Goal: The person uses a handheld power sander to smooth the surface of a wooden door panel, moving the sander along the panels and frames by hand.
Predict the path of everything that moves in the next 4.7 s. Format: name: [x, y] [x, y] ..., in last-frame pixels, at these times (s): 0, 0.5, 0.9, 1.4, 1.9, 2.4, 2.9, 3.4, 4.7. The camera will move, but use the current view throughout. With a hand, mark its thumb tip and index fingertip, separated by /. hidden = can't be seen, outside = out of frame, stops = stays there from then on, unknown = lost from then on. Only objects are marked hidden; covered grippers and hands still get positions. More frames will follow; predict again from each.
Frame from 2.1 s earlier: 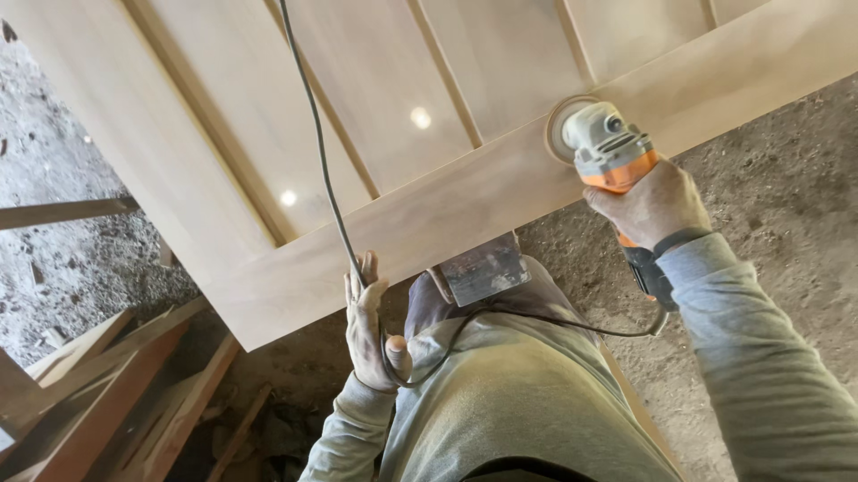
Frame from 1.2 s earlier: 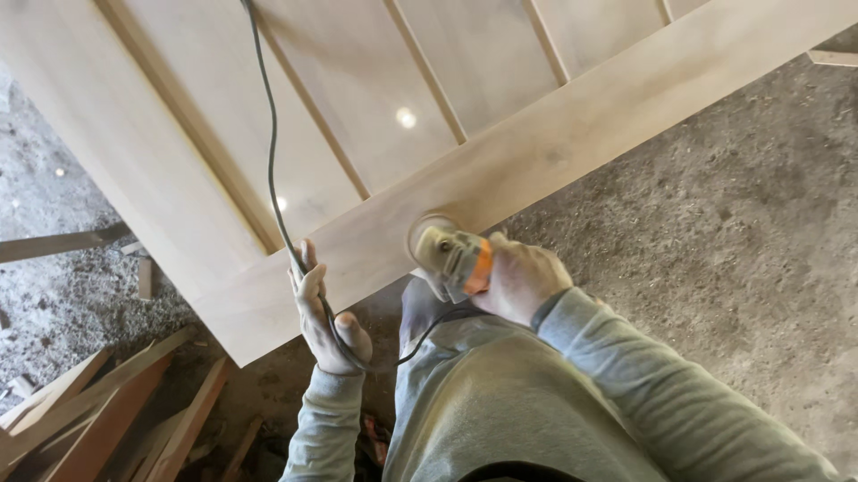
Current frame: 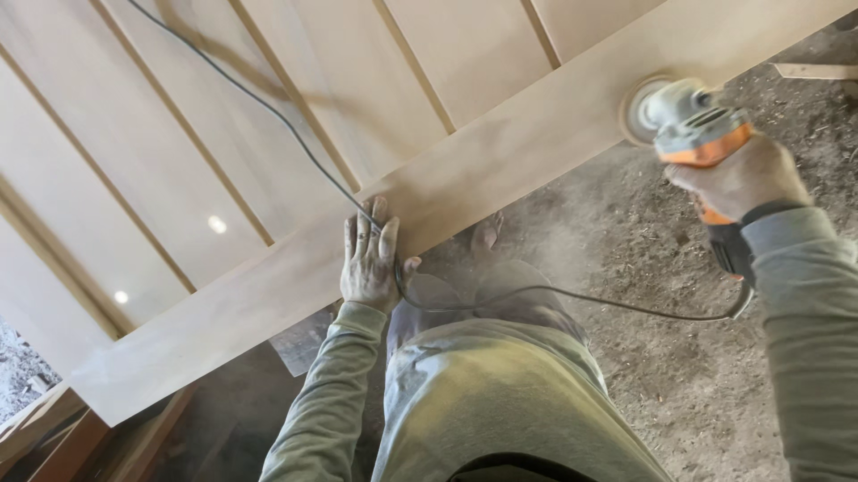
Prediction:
orange and grey power sander: [706, 147] [748, 115] [631, 177] [530, 237] [429, 280] [434, 249] [625, 153] [787, 79] [703, 51]
black power cord: [379, 230] [378, 229] [368, 232] [295, 268] [235, 289] [254, 279] [388, 206] [462, 156] [459, 159]
left hand: [420, 258]/[393, 220] [418, 262]/[392, 220] [406, 271]/[388, 227] [327, 295]/[310, 253] [270, 308]/[250, 272] [293, 296]/[267, 264] [436, 220]/[390, 187] [516, 176]/[465, 141] [510, 183]/[463, 142]
right hand: [676, 177]/[714, 159] [709, 137]/[740, 127] [597, 198]/[625, 191] [503, 258]/[534, 245] [414, 302]/[436, 278] [430, 277]/[441, 247] [610, 189]/[633, 154] [754, 119]/[784, 81] [668, 85]/[684, 74]

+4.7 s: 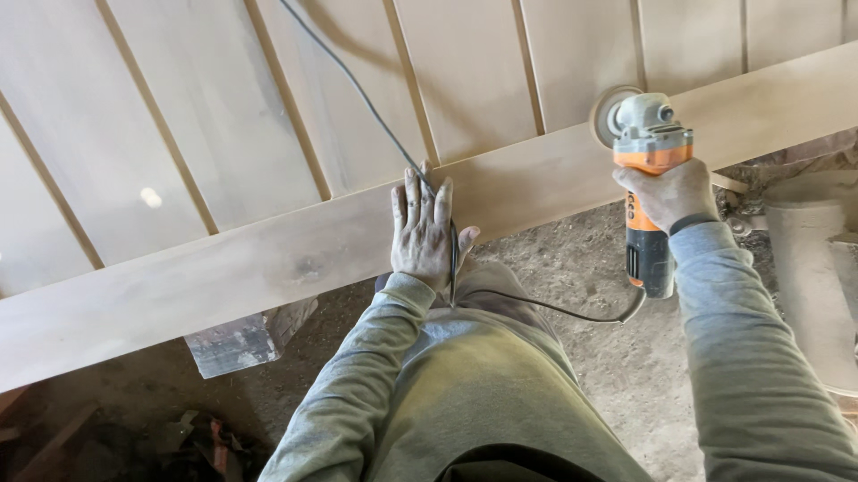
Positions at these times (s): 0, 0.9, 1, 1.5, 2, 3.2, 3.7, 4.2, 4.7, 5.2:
orange and grey power sander: [653, 158] [450, 208] [421, 213] [407, 252] [610, 204] [833, 117] [697, 144] [577, 177] [434, 217] [568, 217]
black power cord: [434, 194] [170, 259] [170, 260] [220, 243] [421, 180] [555, 123] [491, 165] [310, 265] [278, 274] [380, 220]
left hand: [477, 229]/[441, 179] [212, 272]/[179, 236] [211, 272]/[178, 236] [272, 264]/[237, 217] [458, 217]/[433, 169] [593, 153]/[561, 108] [525, 210]/[501, 150] [352, 330]/[331, 249] [322, 326]/[295, 243] [421, 241]/[383, 193]
right hand: [621, 178]/[634, 171] [429, 233]/[452, 214] [403, 239]/[424, 215] [409, 278]/[428, 249] [587, 231]/[616, 204] [799, 128]/[843, 133] [665, 165]/[685, 159] [545, 202]/[561, 188] [441, 250]/[459, 223] [561, 250]/[576, 227]

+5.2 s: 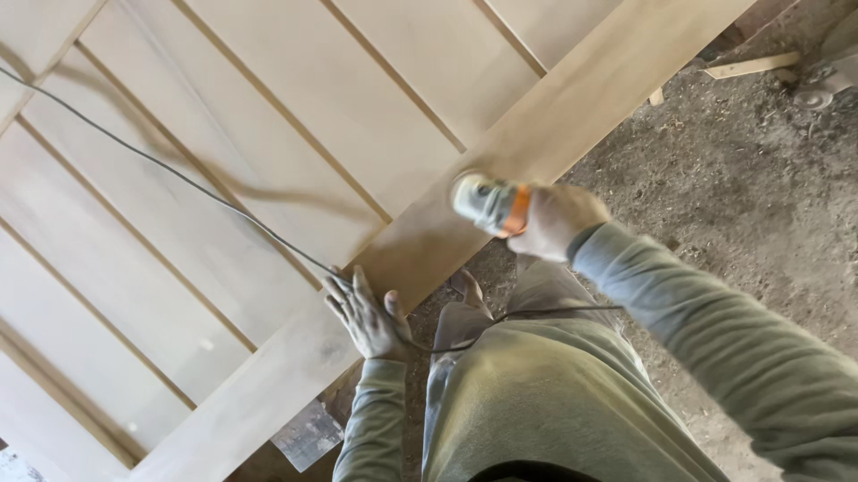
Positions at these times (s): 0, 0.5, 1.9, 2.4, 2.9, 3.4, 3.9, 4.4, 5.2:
orange and grey power sander: [511, 210] [638, 105] [677, 86] [551, 192] [561, 203] [786, 42] outside [751, 53] [511, 216]
black power cord: [353, 288] [497, 193] [506, 180] [421, 230] [406, 230] [560, 114] [569, 98] [514, 147] [383, 246]
left hand: [389, 291]/[352, 263] [536, 230]/[505, 184] [540, 209]/[518, 168] [451, 250]/[433, 213] [431, 237]/[403, 212] [602, 124]/[557, 101] [619, 109]/[566, 89] [561, 155]/[517, 135] [420, 249]/[383, 231]
right hand: [517, 243]/[524, 215] [627, 142]/[652, 113] [661, 120]/[689, 105] [547, 226]/[568, 197] [573, 234]/[586, 200] [770, 74]/[795, 41] outside [729, 81]/[750, 59] [525, 238]/[539, 202]

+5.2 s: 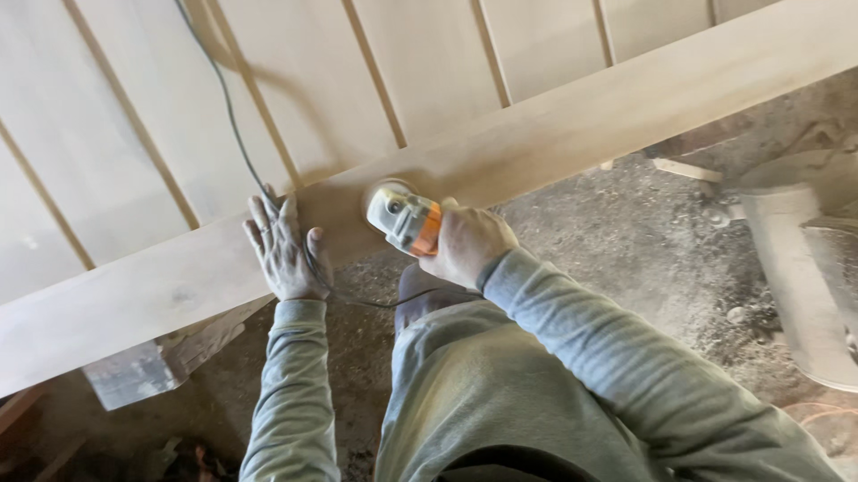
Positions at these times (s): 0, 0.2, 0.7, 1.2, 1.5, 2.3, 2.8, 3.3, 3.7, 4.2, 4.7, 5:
orange and grey power sander: [422, 228] [482, 198] [688, 152] [783, 120] [856, 95] [808, 113] [706, 152] [540, 184] [661, 130] [836, 65] outside [837, 35]
black power cord: [277, 209] [291, 205] [486, 141] [593, 108] [589, 102] [592, 108] [547, 123] [382, 172] [443, 143] [555, 81] stops
left hand: [316, 228]/[287, 191] [335, 222]/[299, 187] [530, 172]/[491, 131] [633, 145]/[598, 97] [632, 142]/[595, 96] [631, 143]/[599, 97] [587, 156]/[554, 112] [428, 179]/[376, 154] [491, 157]/[435, 133] [590, 112]/[556, 74] [593, 107]/[560, 72] [598, 106]/[560, 73]
right hand: [427, 255]/[453, 225] [478, 225]/[497, 197] [669, 186]/[694, 154] [765, 151]/[790, 123] [826, 124]/[849, 102] [779, 135]/[798, 130] [681, 175]/[698, 160] [554, 210]/[570, 184] [655, 160]/[672, 131] [808, 97]/[839, 80] outside [802, 63]/[821, 59]

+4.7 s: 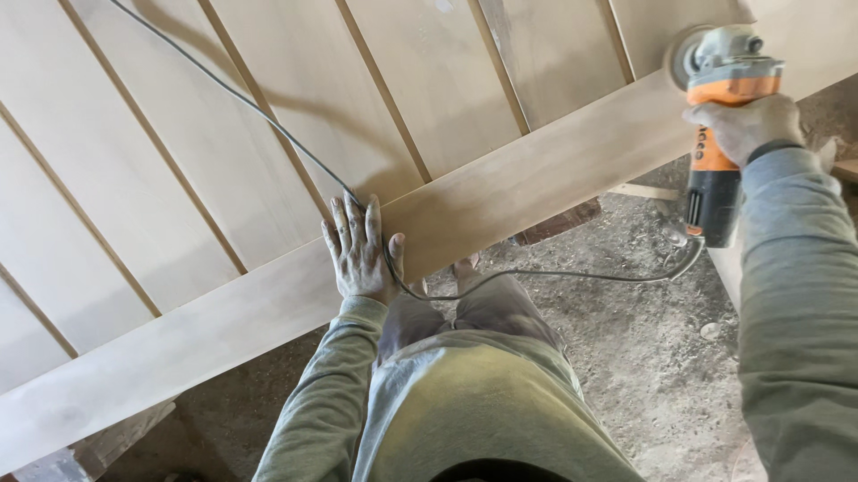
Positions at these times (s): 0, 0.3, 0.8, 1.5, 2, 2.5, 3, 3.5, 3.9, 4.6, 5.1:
orange and grey power sander: [731, 96] [638, 138] [531, 187] [350, 265] [384, 262] [595, 159] [726, 108] [848, 42] outside outside [803, 71]
black power cord: [365, 209] [363, 210] [321, 243] [153, 338] [210, 309] [423, 199] [556, 140] [584, 123] [584, 123] stops
left hand: [400, 231]/[371, 197] [400, 234]/[369, 200] [354, 270]/[336, 232] [184, 350]/[166, 323] [245, 326]/[220, 292] [446, 222]/[430, 189] [586, 167]/[567, 133] [610, 154]/[594, 116] [608, 153]/[593, 115] [605, 157]/[594, 117] [606, 158]/[587, 126]
right hand: [690, 119]/[717, 112] [609, 166]/[634, 156] [510, 215]/[539, 207] [345, 297]/[363, 269] [391, 293]/[404, 261] [591, 192]/[613, 158] [717, 143]/[740, 111] [820, 78]/[849, 55] [841, 83]/outside [848, 65]/outside [772, 99]/[796, 96]

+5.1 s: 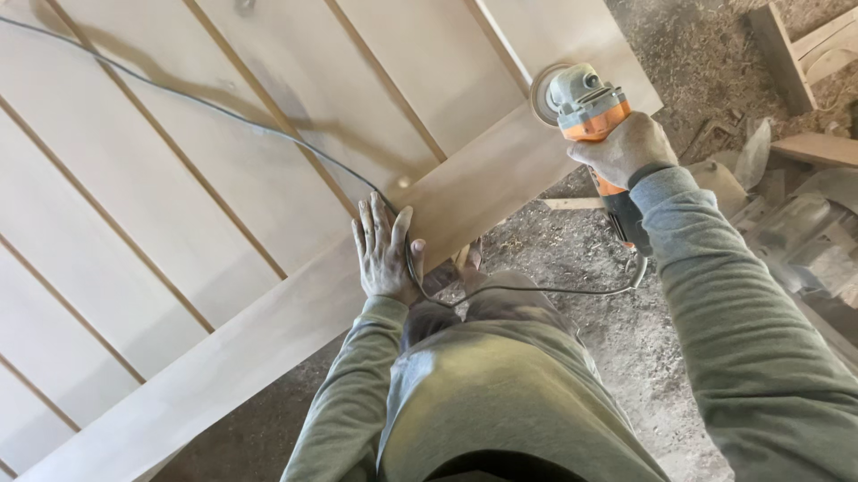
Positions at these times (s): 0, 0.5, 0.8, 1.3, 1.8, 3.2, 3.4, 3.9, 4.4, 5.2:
orange and grey power sander: [597, 125] [533, 174] [495, 197] [416, 240] [465, 225] [666, 127] [623, 143] [529, 198] [603, 202] [670, 143]
black power cord: [397, 214] [347, 256] [292, 287] [275, 300] [327, 258] [419, 204] [420, 203] [388, 213] [392, 208] [396, 205]
left hand: [422, 238]/[408, 208] [369, 279]/[361, 249] [316, 304]/[312, 278] [294, 321]/[295, 290] [358, 279]/[345, 252] [454, 225]/[432, 197] [453, 223]/[431, 196] [420, 238]/[401, 201] [423, 228]/[401, 194] [429, 223]/[407, 192]
right hand: [575, 154]/[603, 144] [518, 205]/[547, 193] [482, 227]/[507, 211] [414, 269]/[426, 235] [465, 254]/[484, 225] [636, 153]/[662, 146] [601, 173]/[625, 160] [523, 227]/[545, 203] [590, 228]/[615, 205] [643, 166]/[666, 164]

